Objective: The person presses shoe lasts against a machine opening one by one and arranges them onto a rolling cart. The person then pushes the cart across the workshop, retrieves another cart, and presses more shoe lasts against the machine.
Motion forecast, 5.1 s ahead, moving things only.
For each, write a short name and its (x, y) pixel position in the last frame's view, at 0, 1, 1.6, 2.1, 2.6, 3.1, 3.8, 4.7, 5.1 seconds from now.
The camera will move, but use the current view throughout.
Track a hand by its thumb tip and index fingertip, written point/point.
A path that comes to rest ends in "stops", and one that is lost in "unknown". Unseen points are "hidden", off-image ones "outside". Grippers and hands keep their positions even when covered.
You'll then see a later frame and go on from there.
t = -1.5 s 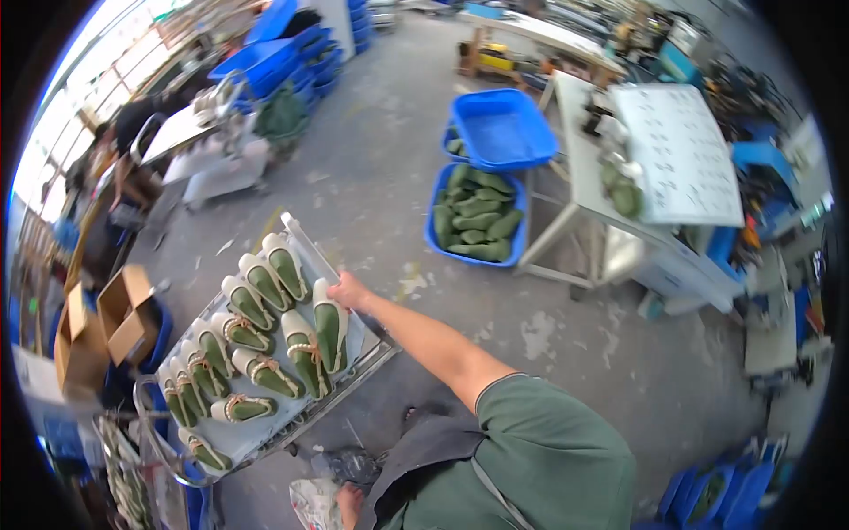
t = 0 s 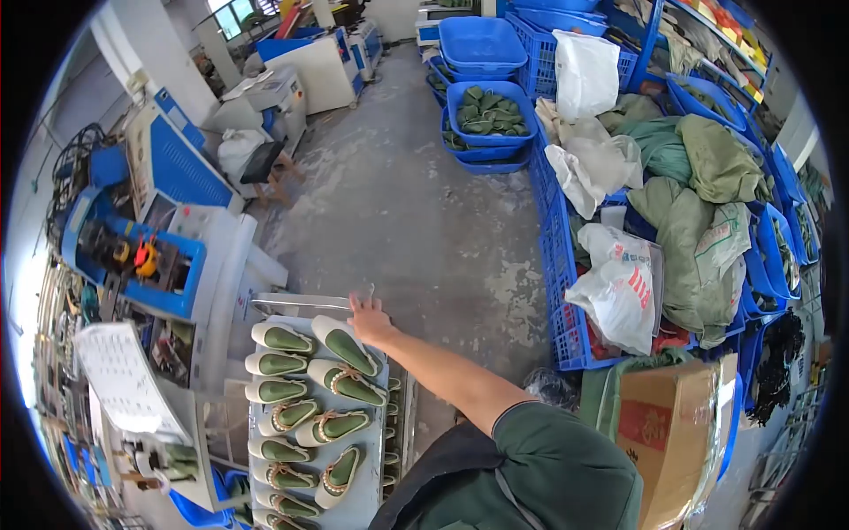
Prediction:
metal rolling cart: hidden (321, 245) (316, 179) (307, 157) (313, 145) stops
cream shoe on green last: (281, 337) (281, 337) (281, 337) (281, 337) (281, 337) (281, 337) (281, 337) (281, 337) (257, 143)

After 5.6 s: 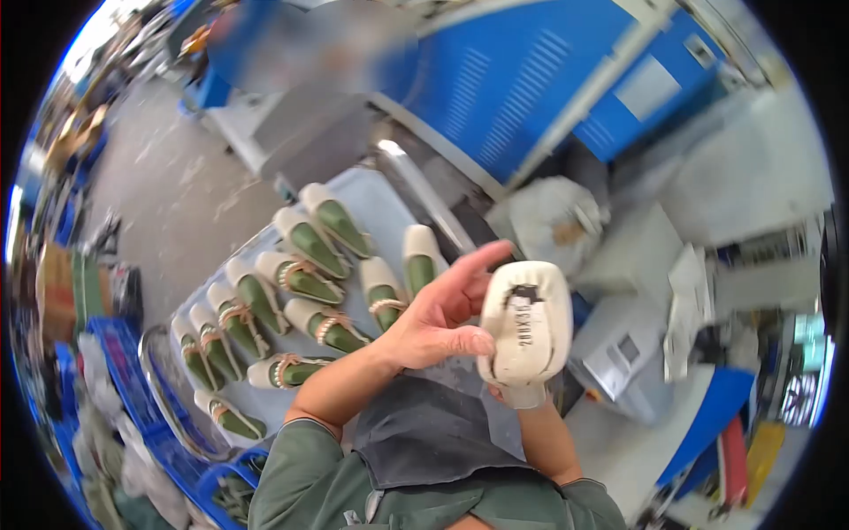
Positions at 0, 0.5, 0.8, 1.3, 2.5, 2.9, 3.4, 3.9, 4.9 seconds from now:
cream shoe on green last: (525, 329) (587, 419) (607, 408) (613, 395) (590, 376) (589, 377) (604, 381) (518, 347) (418, 270)
left hand: (493, 353)/(500, 241) (691, 413)/(691, 415) (699, 415)/(696, 406) (679, 403)/(683, 375) (627, 371)/(634, 366) (625, 367)/(627, 366) (646, 336)/(648, 345) (528, 287)/(550, 288) (341, 195)/(402, 190)
right hand: (562, 345)/(503, 314) (630, 452)/(605, 430) (633, 456)/(626, 447) (634, 434)/(630, 417) (591, 395)/(611, 392) (596, 388)/(614, 386) (617, 419)/(611, 395) (570, 372)/(514, 365) (450, 263)/(397, 250)

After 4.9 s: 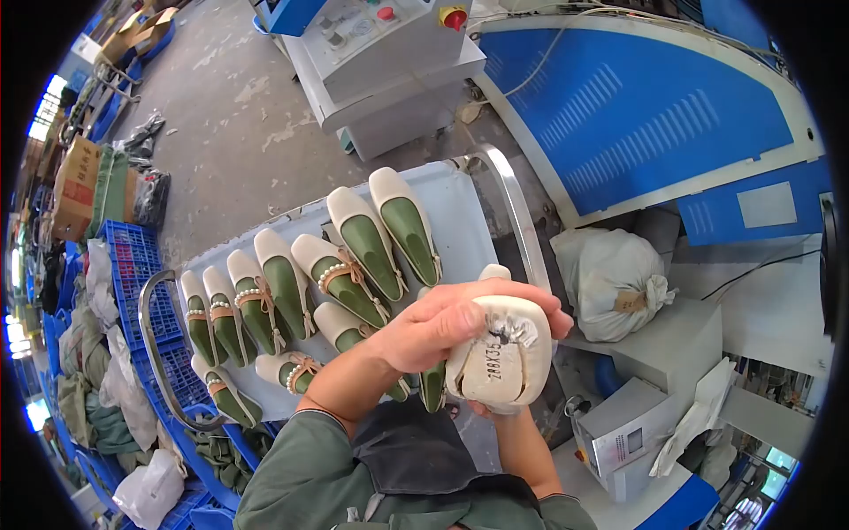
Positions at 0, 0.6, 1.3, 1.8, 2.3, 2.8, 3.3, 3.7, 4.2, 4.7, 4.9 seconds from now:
cream shoe on green last: (500, 352) (459, 207) (460, 185) stops
cream shoe on green last: (405, 225) (401, 217) (559, 428) (609, 464) (616, 449) (621, 451) (620, 457) (400, 220) (417, 196) stops
cream shoe on green last: (366, 242) (366, 242) (366, 242) (366, 242) (366, 242) (366, 242) (366, 242) (366, 242) (359, 234) (544, 415) (618, 445)
left hand: (473, 307)/(549, 302) (438, 249)/(389, 231) (583, 471)/(625, 391) (648, 449)/(648, 442) (625, 458)/(627, 457) (630, 453)/(638, 450) (612, 505)/(632, 445) (424, 253)/(407, 234) (356, 291)/(340, 269) (562, 384)/(564, 323) (649, 421)/(654, 393)
right hand: (541, 362)/(482, 315) (464, 249)/(481, 226) (517, 464)/(550, 426) (574, 484)/(592, 477) (593, 466)/(609, 464) (599, 470)/(605, 463) (569, 500)/(605, 468) (479, 377)/(515, 355) (371, 271)/(389, 238) (509, 466)/(555, 427) (566, 481)/(592, 456)

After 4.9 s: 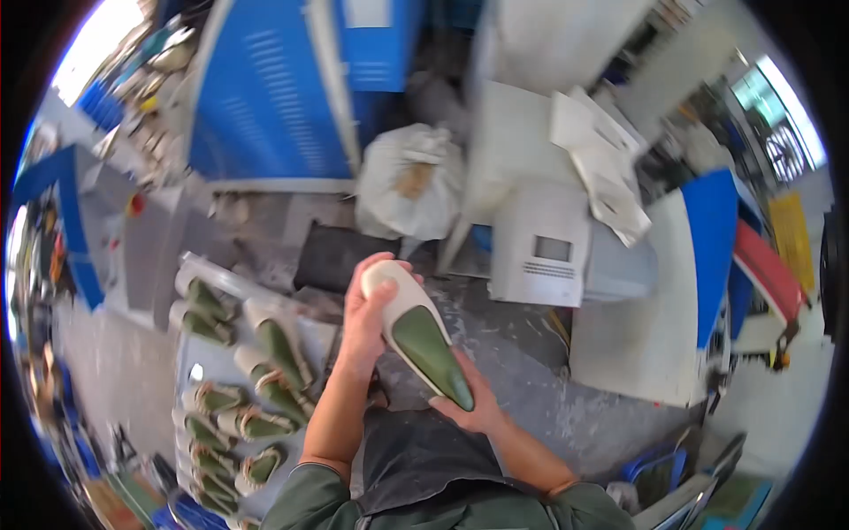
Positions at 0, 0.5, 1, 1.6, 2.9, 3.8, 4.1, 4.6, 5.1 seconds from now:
cream shoe on green last: (417, 334) (586, 340) (576, 334) (551, 292) (308, 374) (197, 361) stops
cream shoe on green last: (279, 342) (279, 342) (279, 342) (279, 342) (279, 342) (311, 386) (481, 346) (551, 298) (551, 294)
left hand: (385, 290)/(385, 256) (603, 322)/(577, 276) (578, 301)/(558, 268) (565, 288)/(569, 283) (324, 447)/(274, 399) (256, 364)/(252, 345) (478, 298)/(475, 284) (570, 289)/(575, 281) (564, 277)/(569, 277)
right hand: (437, 405)/(450, 355) (608, 390)/(565, 367) (585, 382)/(561, 358) (542, 331)/(559, 311) (372, 462)/(363, 393) (347, 433)/(340, 396) (490, 400)/(505, 367) (551, 333)/(568, 316) (547, 322)/(564, 309)

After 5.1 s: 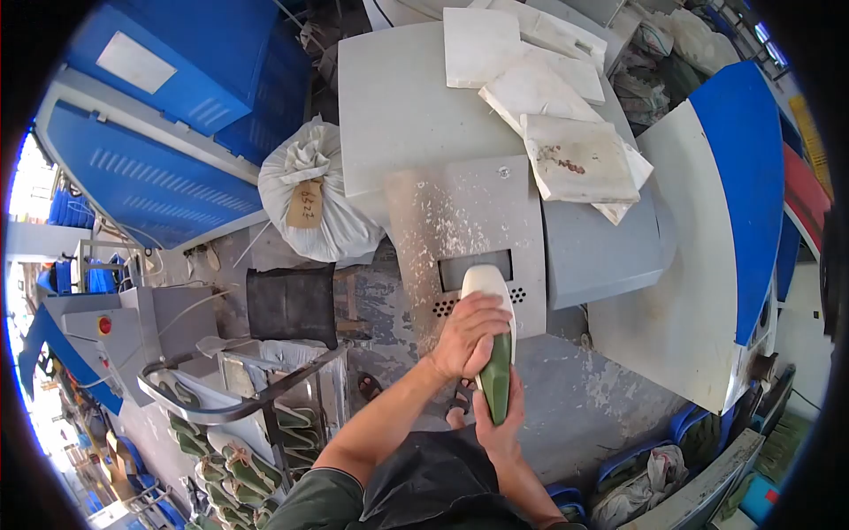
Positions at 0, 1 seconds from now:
cream shoe on green last: (491, 342) (240, 446)
left hand: (490, 338)/(505, 328) (257, 483)/(249, 481)
right hand: (478, 395)/(508, 368) (254, 490)/(245, 466)

